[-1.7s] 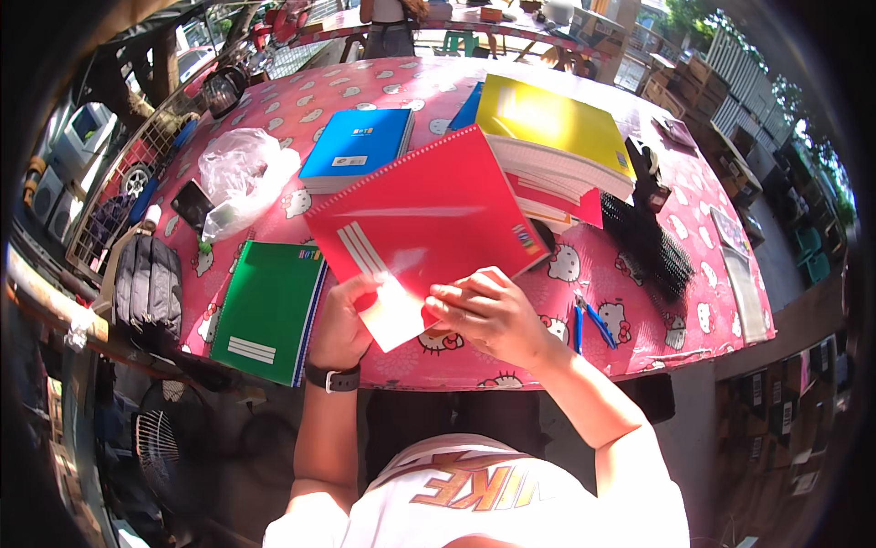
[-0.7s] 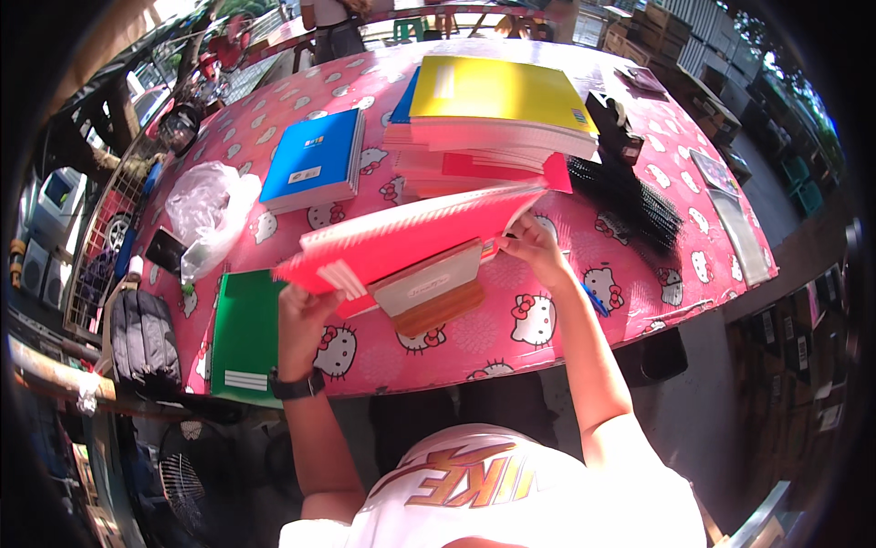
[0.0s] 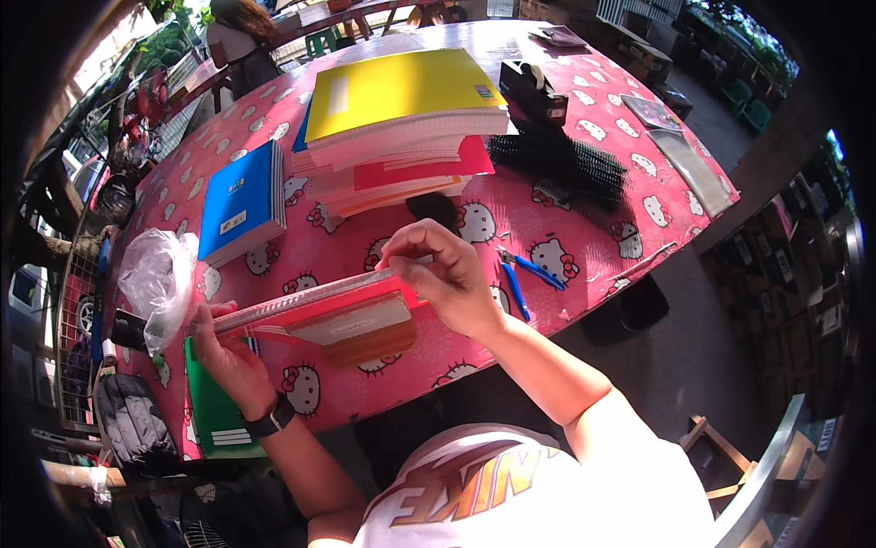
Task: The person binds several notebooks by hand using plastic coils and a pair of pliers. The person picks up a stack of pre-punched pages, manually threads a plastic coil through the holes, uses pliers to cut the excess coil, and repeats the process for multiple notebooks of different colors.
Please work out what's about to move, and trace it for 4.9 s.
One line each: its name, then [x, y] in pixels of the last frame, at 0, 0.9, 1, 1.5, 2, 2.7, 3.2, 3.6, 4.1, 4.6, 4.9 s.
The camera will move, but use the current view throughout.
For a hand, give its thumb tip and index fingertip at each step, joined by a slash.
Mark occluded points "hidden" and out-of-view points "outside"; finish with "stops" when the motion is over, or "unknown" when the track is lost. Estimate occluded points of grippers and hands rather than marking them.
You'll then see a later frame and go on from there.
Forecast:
red notebook: [322, 301] [352, 284] [317, 298] [317, 298] [310, 302] [318, 318] [310, 296] [312, 305] [306, 310] [293, 311] [300, 298]
black plastic coil: hidden hidden [626, 79] [504, 251] [490, 227] [490, 252] [482, 250] [492, 255] [481, 277] [489, 297] [499, 292]
black rubber pad: [433, 210] [433, 210] [433, 210] [433, 210] [433, 210] [433, 210] [433, 210] [433, 210] [433, 210] [429, 226] [457, 254]
left hand: [204, 312]/[215, 303] [408, 275]/[331, 219] [442, 264]/[391, 221] [429, 245]/[414, 216] [409, 269]/[411, 259] [404, 311]/[415, 308] [403, 262]/[408, 256] [427, 282]/[418, 258] [436, 298]/[424, 278] [434, 292]/[423, 276] [451, 279]/[435, 268]
right hand: [403, 249]/[399, 242] [592, 132]/[597, 115] [613, 109]/[617, 94] [479, 243]/[449, 209] [462, 238]/[444, 224] [451, 288]/[438, 280] [449, 261]/[426, 244] [451, 268]/[462, 253] [455, 206]/[448, 196] [439, 264]/[427, 226] [434, 250]/[417, 225]

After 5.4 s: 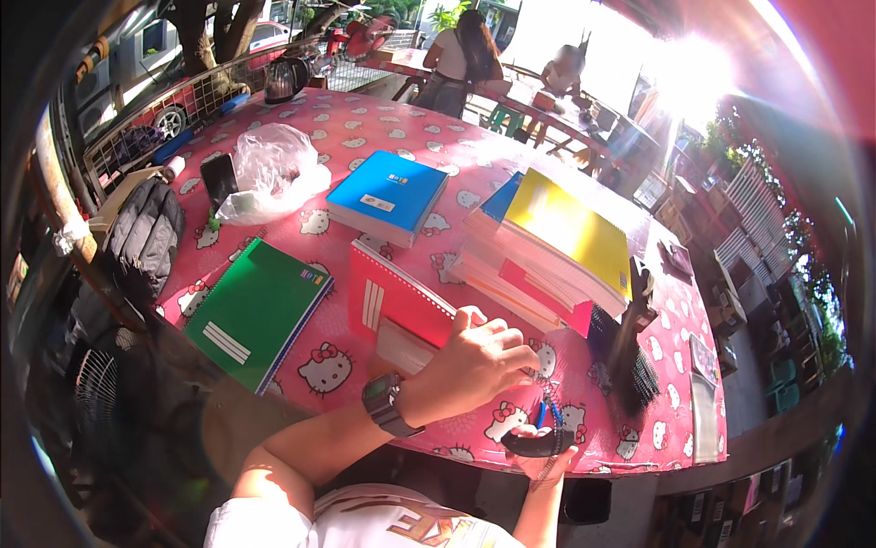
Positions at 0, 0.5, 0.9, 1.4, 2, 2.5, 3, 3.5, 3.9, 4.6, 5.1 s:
red notebook: [418, 310] [417, 315] [417, 312] [402, 326] [407, 324] [423, 325] [430, 334] [437, 335] [438, 339] [446, 334] [432, 322]
black plastic coil: [550, 400] [574, 396] [566, 397] [563, 402] [561, 391] [554, 373] [541, 364] [521, 348] [505, 358] [495, 334] [487, 327]
black rubber pad: [537, 443] [547, 385] [537, 344] [539, 364] [523, 342] [513, 322] [490, 307] [475, 299] [446, 305] [462, 290] [436, 278]
left hand: [529, 380]/[533, 367] [528, 379]/[527, 361] [528, 377]/[527, 358] [501, 374]/[483, 352] [496, 364]/[473, 342] [488, 347]/[459, 315] [485, 344]/[453, 286] [461, 326]/[436, 259] [444, 325]/[421, 268] [431, 306]/[402, 263] [399, 282]/[373, 242]
right hand: [581, 445]/[543, 427] [575, 392]/[552, 370] [567, 352]/[530, 331] [575, 355]/[521, 352] [557, 344]/[520, 342] [528, 326]/[510, 328] [515, 307]/[490, 312] [496, 294]/[485, 299] [498, 295]/[455, 297] [501, 290]/[458, 283] [472, 272]/[443, 272]

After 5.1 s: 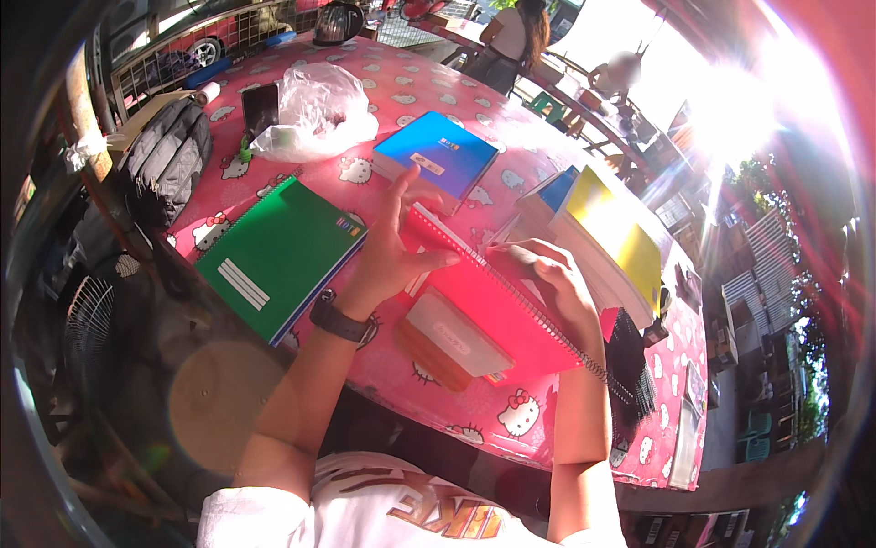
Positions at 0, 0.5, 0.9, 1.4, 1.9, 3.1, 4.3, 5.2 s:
red notebook: [486, 301] [476, 307] [466, 308] [461, 308] [470, 313] [530, 323] [533, 324] [253, 225]
black plastic coil: [541, 318] [521, 306] [511, 310] [501, 302] [503, 302] [543, 302] [540, 302] [304, 238]
black rubber pad: [512, 260] [498, 244] [478, 243] [467, 229] [489, 223] hidden hidden [533, 304]
blue-handled pliers: hidden hidden hidden hidden hidden [570, 405] [471, 382] [566, 411]
left hand: [460, 254]/[440, 206] [440, 250]/[436, 216] [421, 236]/[422, 204] [427, 236]/[425, 203] [430, 240]/[429, 208] [462, 301]/[454, 279] [443, 302]/[441, 280] [304, 107]/[278, 126]
right hand: [543, 261]/[502, 253] [541, 242]/[502, 231] [530, 230]/[483, 223] [499, 221]/[472, 215] [535, 221]/[489, 212] [562, 420]/[581, 403] [479, 390]/[477, 354] [560, 396]/[570, 381]

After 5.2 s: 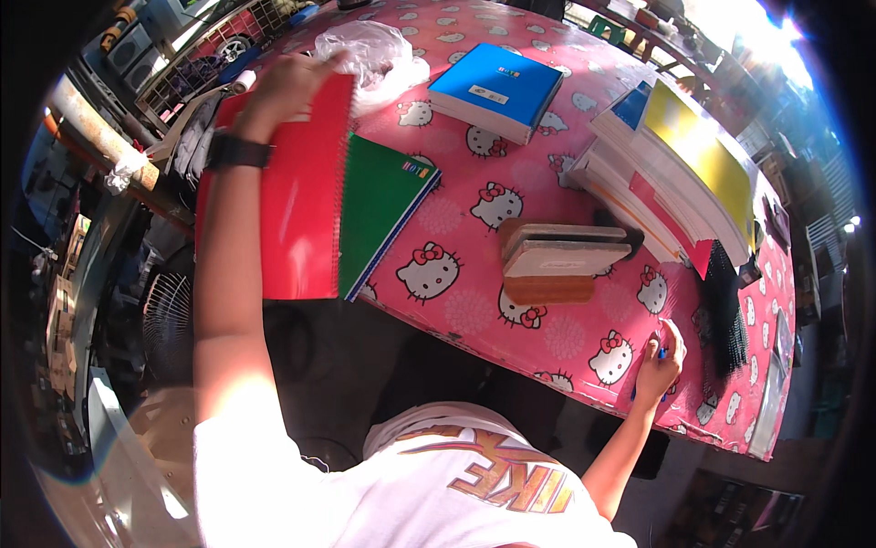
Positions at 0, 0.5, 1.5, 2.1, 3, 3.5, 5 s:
red notebook: [287, 185] [385, 179] [436, 211] stops
yellow notebook: [701, 158] [701, 158] [701, 158] [699, 143] [668, 118] [559, 192] [577, 246]
black plastic coil: [344, 185] [403, 219] [416, 227] stops
left hand: [328, 62]/[309, 88] [430, 202]/[411, 153] [402, 219]/[399, 181] [457, 265]/[459, 246] [449, 228]/[489, 213] [452, 193]/[446, 152] [462, 145]/[471, 143]
right hand: [653, 337]/[663, 320] [648, 348]/[659, 331] [700, 205]/[719, 184] [680, 180]/[692, 161] [691, 181]/[692, 165] [644, 250]/[655, 231] [665, 268]/[657, 266]

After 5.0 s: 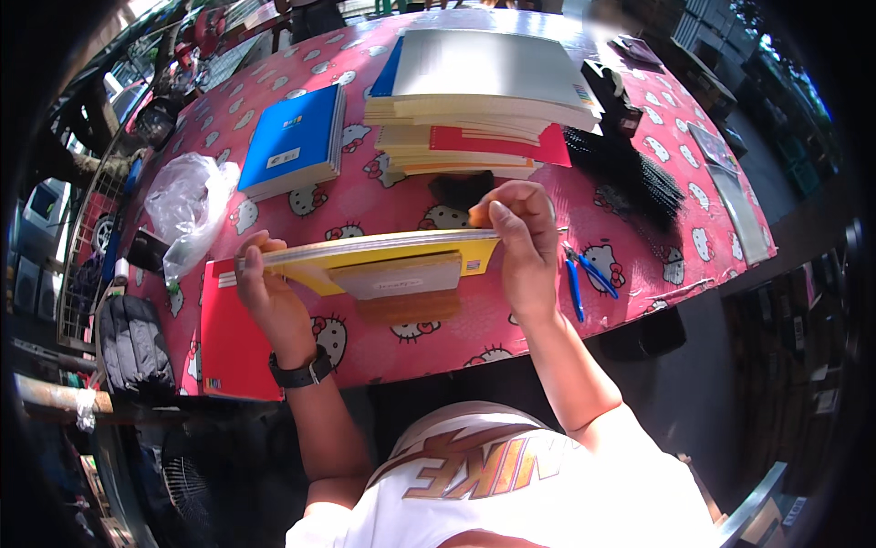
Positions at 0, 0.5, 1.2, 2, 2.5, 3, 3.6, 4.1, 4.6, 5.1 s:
yellow notebook: [383, 258] [375, 267] [376, 246] [364, 252] [361, 257] [360, 257] [358, 248] [359, 257] stops
black plastic coil: hidden hidden [571, 210] [561, 241] [548, 246] [547, 251] [548, 239] [549, 247] [553, 261] [550, 242]
left hand: [253, 249]/[261, 239] [231, 239]/[237, 216] [500, 243]/[481, 213] [504, 246]/[492, 203] [497, 257]/[485, 214] [481, 279]/[482, 239] [472, 244]/[480, 236] [478, 256]/[479, 257] [464, 276]/[476, 277] [467, 258]/[477, 255]
right hand: [481, 207]/[476, 211] [584, 191]/[595, 184] [571, 237]/[555, 218] [534, 245]/[524, 216] [515, 254]/[507, 233] [515, 273]/[502, 253] [517, 247]/[513, 233] [514, 253]/[506, 238] [514, 267]/[504, 252] [511, 260]/[499, 243]

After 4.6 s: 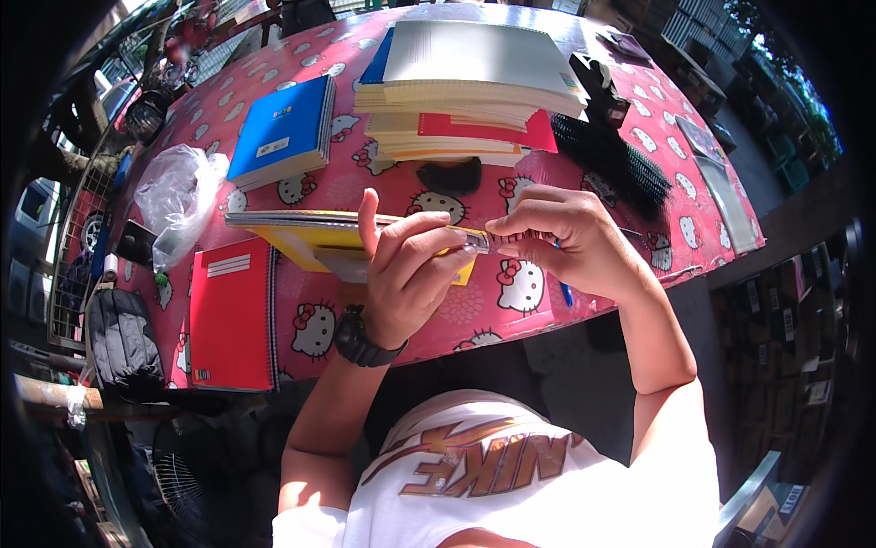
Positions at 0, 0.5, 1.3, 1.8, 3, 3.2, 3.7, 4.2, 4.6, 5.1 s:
yellow notebook: [353, 237] [354, 231] [350, 240] [350, 247] [342, 234] [334, 227] [327, 224] [334, 224] [334, 229] [336, 233]
black plastic coil: [547, 238] [544, 220] [554, 220] [553, 241] [558, 249] [547, 254] [538, 274] [538, 268] [535, 276] [574, 239]
black rubber pad: [450, 175] [450, 175] [450, 175] [450, 175] hidden hidden hidden [518, 280] [500, 284] [598, 307]
left hand: [458, 255]/[470, 254] [461, 236]/[472, 231] [471, 235]/[463, 216] [486, 255]/[479, 237] [497, 261]/[495, 233] [497, 255]/[486, 234] [509, 258]/[495, 248] [487, 251]/[496, 230] [477, 252]/[479, 240] [476, 250]/[484, 230]
right hand: [508, 245]/[498, 229] [505, 238]/[493, 221] [511, 230]/[517, 217] [502, 249]/[495, 232] [557, 255]/[566, 244] [557, 258]/[560, 271] [479, 216]/[485, 184] [526, 267]/[522, 234] [504, 309]/[491, 257] [641, 304]/[594, 292]

